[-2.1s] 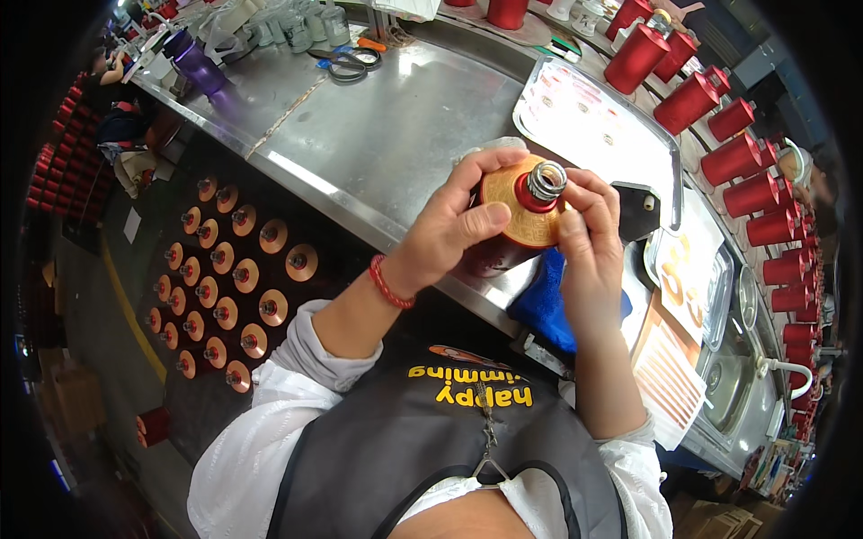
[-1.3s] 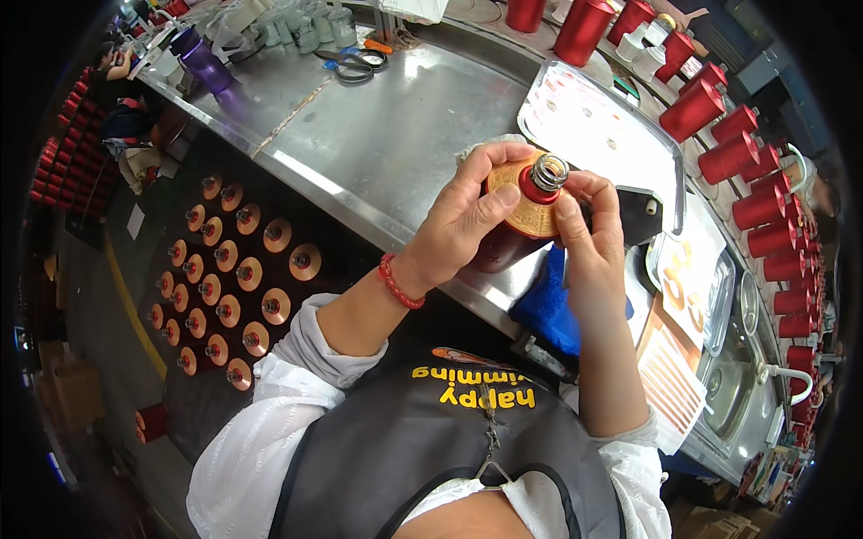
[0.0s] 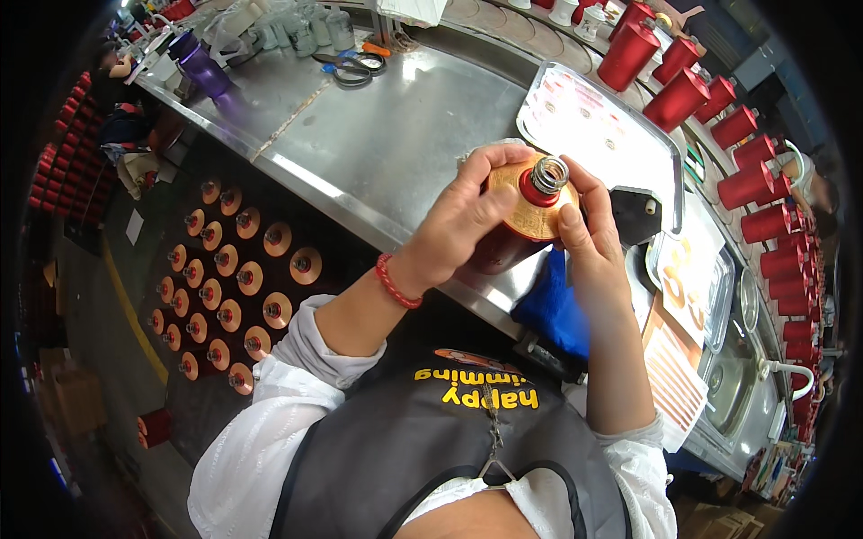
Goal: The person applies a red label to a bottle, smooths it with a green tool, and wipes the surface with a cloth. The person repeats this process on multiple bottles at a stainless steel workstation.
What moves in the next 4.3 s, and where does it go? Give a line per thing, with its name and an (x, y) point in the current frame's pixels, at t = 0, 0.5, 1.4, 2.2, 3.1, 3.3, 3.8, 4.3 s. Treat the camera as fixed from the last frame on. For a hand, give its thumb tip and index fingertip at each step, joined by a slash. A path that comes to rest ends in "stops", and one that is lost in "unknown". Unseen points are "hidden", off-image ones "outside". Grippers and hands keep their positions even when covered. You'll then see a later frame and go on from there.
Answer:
red bottle with gold shoulder: (523, 213) (464, 180) (413, 142) (406, 118) (402, 115) (395, 112) (388, 108) (385, 103)
green squeegee: hidden hidden hidden hidden (424, 145) (447, 123) hidden hidden
left hand: (517, 199)/(524, 152) (457, 168)/(471, 127) (400, 125)/(421, 92) (399, 170)/(398, 136) (413, 157)/(385, 75) (403, 149)/(384, 79) (363, 112)/(366, 108) (348, 113)/(370, 105)
right hand: (562, 203)/(558, 165) (481, 181)/(507, 130) (443, 123)/(459, 100) (435, 108)/(440, 89) (418, 141)/(420, 120) (440, 116)/(454, 112) (433, 135)/(407, 99) (430, 147)/(392, 99)

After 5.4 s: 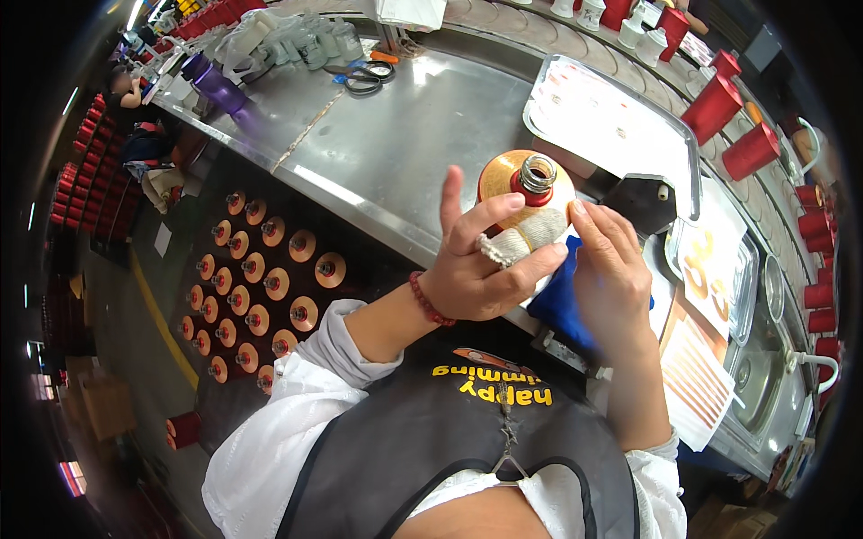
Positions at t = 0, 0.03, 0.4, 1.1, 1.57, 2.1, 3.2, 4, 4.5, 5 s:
red bottle with gold shoulder: (525, 198) (526, 196) (529, 199) (536, 210) (544, 214) (551, 213) (560, 213) (553, 204) stops
green squeegee: hidden hidden (530, 250) (618, 169) (582, 167) (593, 162) (591, 148) (575, 142) (552, 133) (581, 127)
left hand: (533, 261)/(551, 254) (538, 263)/(555, 256) (548, 254)/(495, 136) (528, 261)/(499, 147) (554, 253)/(533, 161) (549, 251)/(536, 153) (568, 245)/(546, 163) (563, 247)/(535, 153) (565, 239)/(549, 160) (561, 238)/(549, 156)
right hand: (591, 248)/(576, 203) (593, 248)/(578, 203) (555, 282)/(547, 257) (603, 152)/(605, 140) (588, 147)/(592, 130) (582, 147)/(584, 131) (579, 137)/(586, 120) (573, 132)/(578, 125) (545, 121)/(544, 103) (575, 107)/(575, 104)

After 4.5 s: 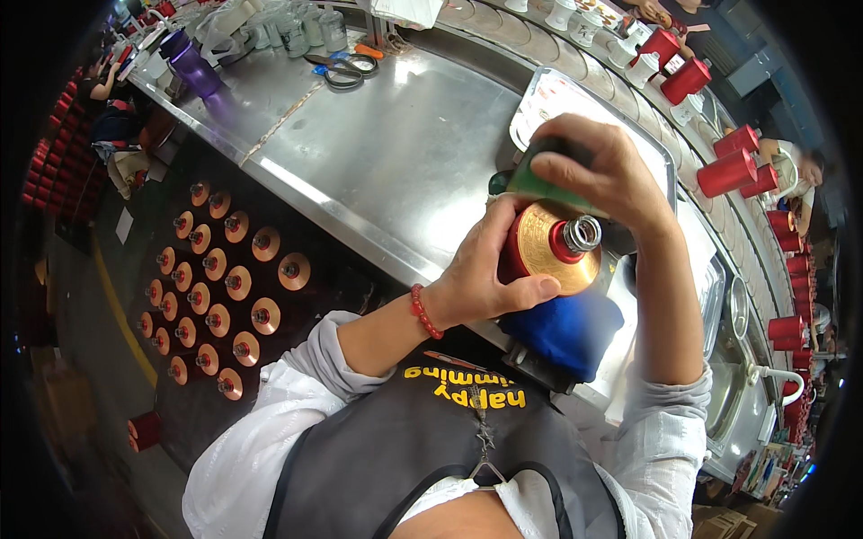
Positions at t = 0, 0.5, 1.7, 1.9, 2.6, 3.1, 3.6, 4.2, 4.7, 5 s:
red bottle with gold shoulder: (550, 251) (548, 248) (552, 256) (550, 259) (546, 252) (556, 248) (548, 262) (584, 272) (603, 304) (613, 313)
green squeegee: (549, 175) (579, 172) (595, 211) (548, 179) (567, 320) (557, 309) (596, 218) (671, 325) hidden hidden
left hand: (553, 285)/(541, 200) (550, 286)/(541, 196) (559, 317)/(532, 195) (549, 319)/(542, 206) (548, 308)/(529, 204) (570, 298)/(526, 209) (556, 319)/(525, 214) (627, 258)/(611, 220) (646, 282)/(610, 247) (619, 298)/(599, 254)
right hand: (544, 163)/(544, 143) (577, 153)/(575, 146) (591, 194)/(591, 185) (534, 181)/(536, 163) (578, 326)/(592, 309) (566, 329)/(576, 311) (590, 206)/(589, 199) (679, 315)/(683, 292) (683, 362)/(680, 345) (685, 261)/(678, 242)

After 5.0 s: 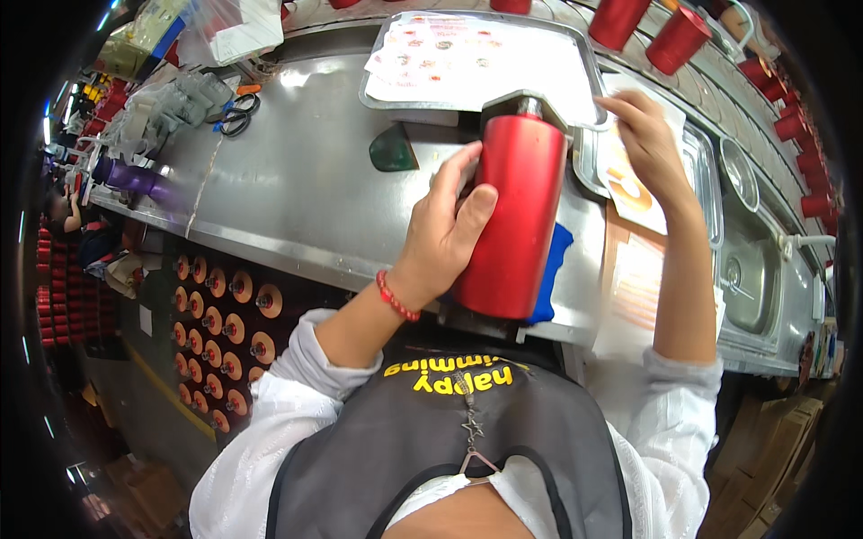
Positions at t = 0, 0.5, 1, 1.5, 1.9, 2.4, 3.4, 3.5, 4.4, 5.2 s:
printed label decal: hidden (500, 65) (485, 42) (574, 88) (542, 225) (513, 225) (508, 234) (507, 233) (508, 224) (508, 222)
left hand: (492, 192)/(476, 155) (477, 216)/(473, 172) (464, 221)/(466, 176) (499, 322)/(471, 194) (451, 278)/(456, 177) (491, 287)/(466, 188) (515, 158)/(497, 132) (515, 158)/(498, 129) (514, 239)/(522, 174) (518, 228)/(520, 154)
right hand: (615, 119)/(594, 102) (482, 31)/(492, 18) (481, 9)/(487, 4) (642, 53)/(650, 49) (576, 146)/(580, 132) (549, 132)/(561, 126) (534, 181)/(558, 141) (534, 180)/(559, 140) (519, 239)/(533, 179) (523, 234)/(536, 176)

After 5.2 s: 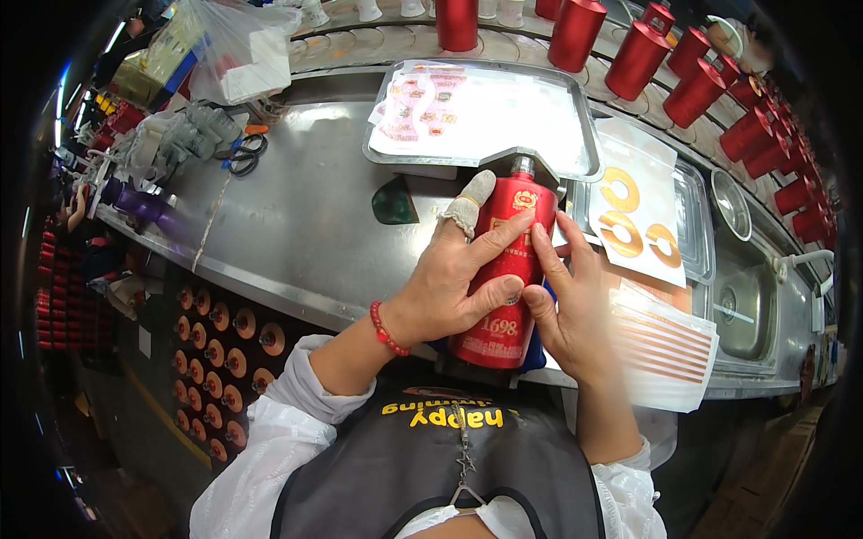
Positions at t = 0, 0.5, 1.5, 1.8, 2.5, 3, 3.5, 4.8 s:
left hand: (518, 281)/(521, 207) (509, 225)/(487, 173) (491, 230)/(482, 180) (485, 282)/(473, 200) (511, 271)/(474, 185) (503, 223)/(485, 173) (487, 344)/(475, 218) (517, 210)/(499, 181)
right hand: (523, 285)/(537, 228) (534, 212)/(546, 181) (536, 222)/(554, 185) (539, 279)/(562, 213) (506, 341)/(554, 240) (506, 345)/(552, 243) (514, 347)/(552, 235) (507, 344)/(552, 246)

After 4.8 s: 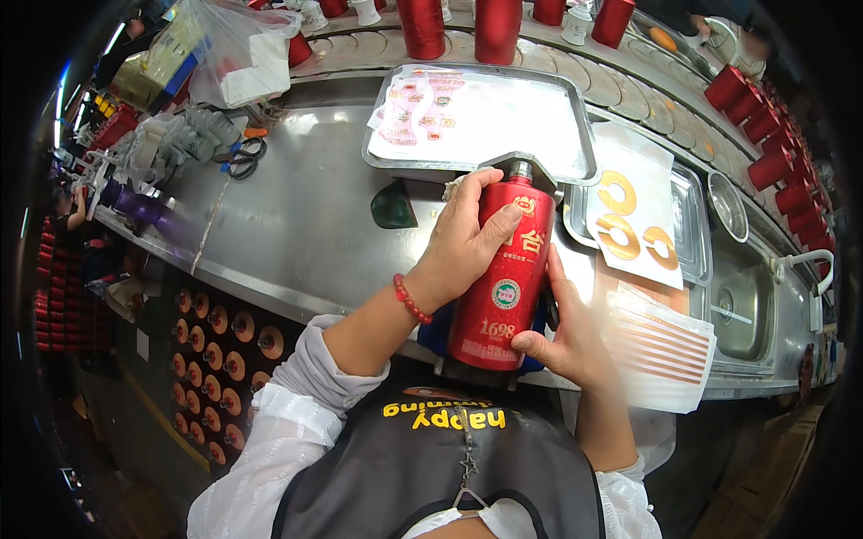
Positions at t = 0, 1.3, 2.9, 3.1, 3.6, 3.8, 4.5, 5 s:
green squeegee: hidden hidden (531, 207) (517, 233) (537, 156) (571, 201) (575, 300) (535, 340)
dark green squeegee: (392, 206) (392, 206) (398, 225) (396, 238) (415, 222) (402, 218) (437, 275) (457, 330)
left hand: (515, 211)/(497, 182) (488, 351)/(477, 223) (400, 229)/(394, 177) (400, 234)/(383, 178) (413, 228)/(401, 194) (400, 215)/(398, 182) (451, 256)/(457, 234) (462, 307)/(468, 286)
right hand: (507, 345)/(551, 247) (521, 333)/(558, 254) (530, 225)/(534, 204) (524, 214)/(530, 203) (529, 171)/(539, 157) (570, 180)/(580, 178) (577, 278)/(578, 258) (544, 320)/(551, 298)

